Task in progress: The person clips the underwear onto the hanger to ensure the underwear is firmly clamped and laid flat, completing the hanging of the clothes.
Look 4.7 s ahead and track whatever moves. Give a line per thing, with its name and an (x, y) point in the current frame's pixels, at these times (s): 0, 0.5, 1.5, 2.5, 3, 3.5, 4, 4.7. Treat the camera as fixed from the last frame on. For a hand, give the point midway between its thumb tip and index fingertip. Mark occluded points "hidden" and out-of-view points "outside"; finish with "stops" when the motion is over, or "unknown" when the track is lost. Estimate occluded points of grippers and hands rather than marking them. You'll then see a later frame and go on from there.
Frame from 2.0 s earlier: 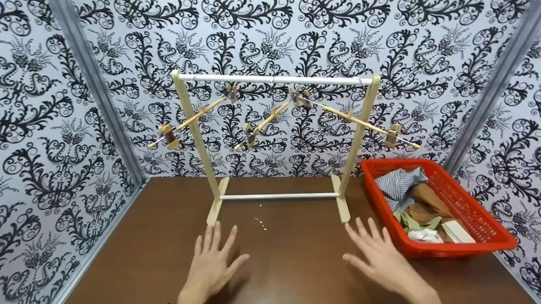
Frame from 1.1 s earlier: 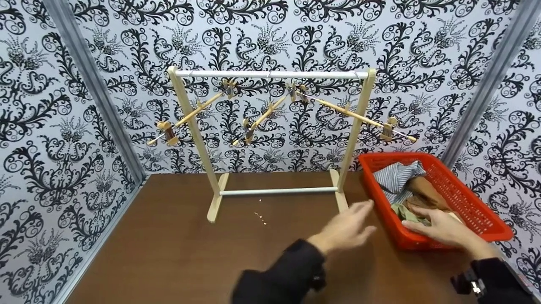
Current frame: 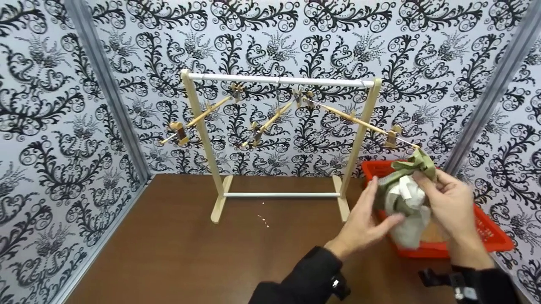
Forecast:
green underwear with white waistband: (408, 196) (342, 205) (308, 235) (300, 241) (299, 240) (298, 232) (296, 239) (287, 242)
left hand: (390, 200) (324, 226) (266, 229) (271, 269) (271, 262) (270, 238) (255, 223) (243, 210)
right hand: (415, 174) (366, 190) (352, 216) (330, 261) (331, 252) (338, 239) (344, 218) (341, 235)

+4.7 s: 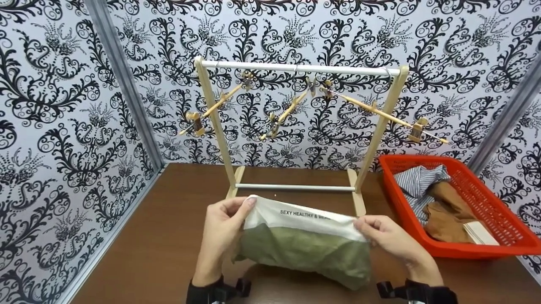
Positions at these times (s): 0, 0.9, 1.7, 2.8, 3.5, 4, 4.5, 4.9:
green underwear with white waistband: (304, 242) (305, 250) (314, 242) (321, 242) (308, 248) (311, 248) (313, 248) (309, 250)
left hand: (257, 204) (253, 214) (254, 218) (239, 200) (259, 211) (260, 212) (274, 223) (285, 259)
right hand: (357, 232) (350, 233) (365, 229) (379, 209) (352, 221) (354, 219) (341, 232) (342, 263)

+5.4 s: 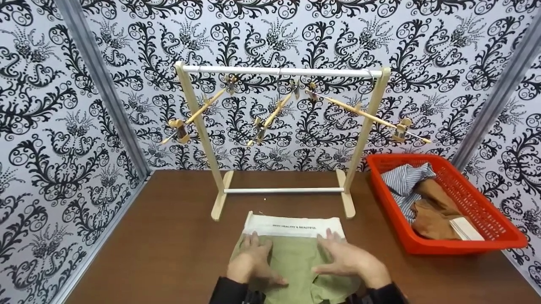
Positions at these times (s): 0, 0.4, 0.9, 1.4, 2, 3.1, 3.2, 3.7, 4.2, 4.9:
wooden clip hanger: (204, 107) (204, 107) (204, 107) (204, 107) (204, 107) (196, 102) (195, 102) (206, 135) (224, 163) (278, 211)
left hand: (279, 263) (279, 265) (269, 249) (196, 176) (168, 138) (179, 136) (179, 139) (206, 191) (200, 199) (221, 189)
right hand: (318, 258) (313, 269) (308, 256) (277, 195) (222, 135) (193, 106) (192, 107) (206, 145) (230, 179) (292, 226)

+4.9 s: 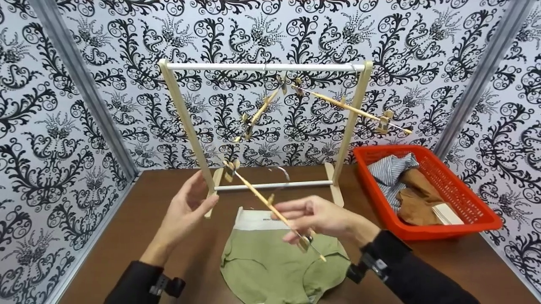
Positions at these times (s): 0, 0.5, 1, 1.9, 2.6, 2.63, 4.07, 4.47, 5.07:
wooden clip hanger: (269, 205) (281, 232) (281, 222) (285, 192) (287, 195) (287, 195) (286, 208) stops
left hand: (211, 186) (237, 194) (239, 198) (242, 187) (248, 193) (249, 194) (248, 210) (239, 205) (243, 220)
right hand: (282, 220) (295, 244) (311, 228) (329, 191) (324, 192) (324, 192) (322, 207) (299, 195) (251, 206)

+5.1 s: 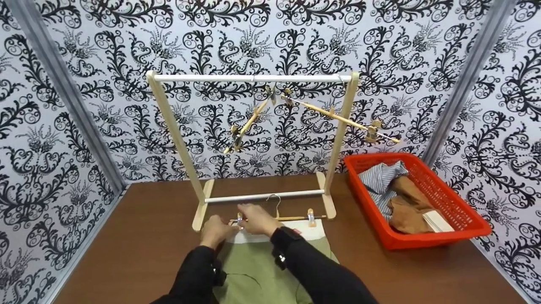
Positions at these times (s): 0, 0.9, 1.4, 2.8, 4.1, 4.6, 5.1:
green underwear with white waistband: (262, 266) (265, 263) (264, 263) (262, 262) (277, 264) (277, 264) (291, 263)
left hand: (234, 233) (235, 227) (241, 221) (235, 219) (237, 212) (287, 210) (305, 226)
right hand: (243, 218) (240, 219) (237, 213) (236, 213) (292, 203) (321, 224) (314, 223)

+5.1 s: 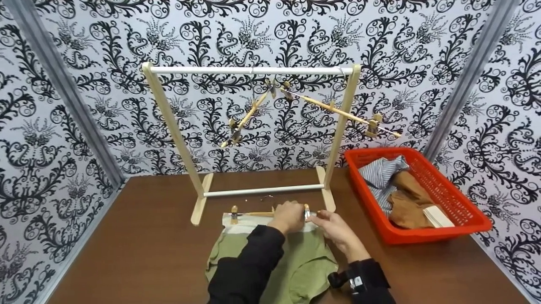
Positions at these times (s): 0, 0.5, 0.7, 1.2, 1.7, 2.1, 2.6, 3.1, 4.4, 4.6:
left hand: (304, 220) (303, 216) (306, 212) (308, 214) (310, 206) (308, 205) (308, 201) (305, 196) (308, 204) (308, 205)

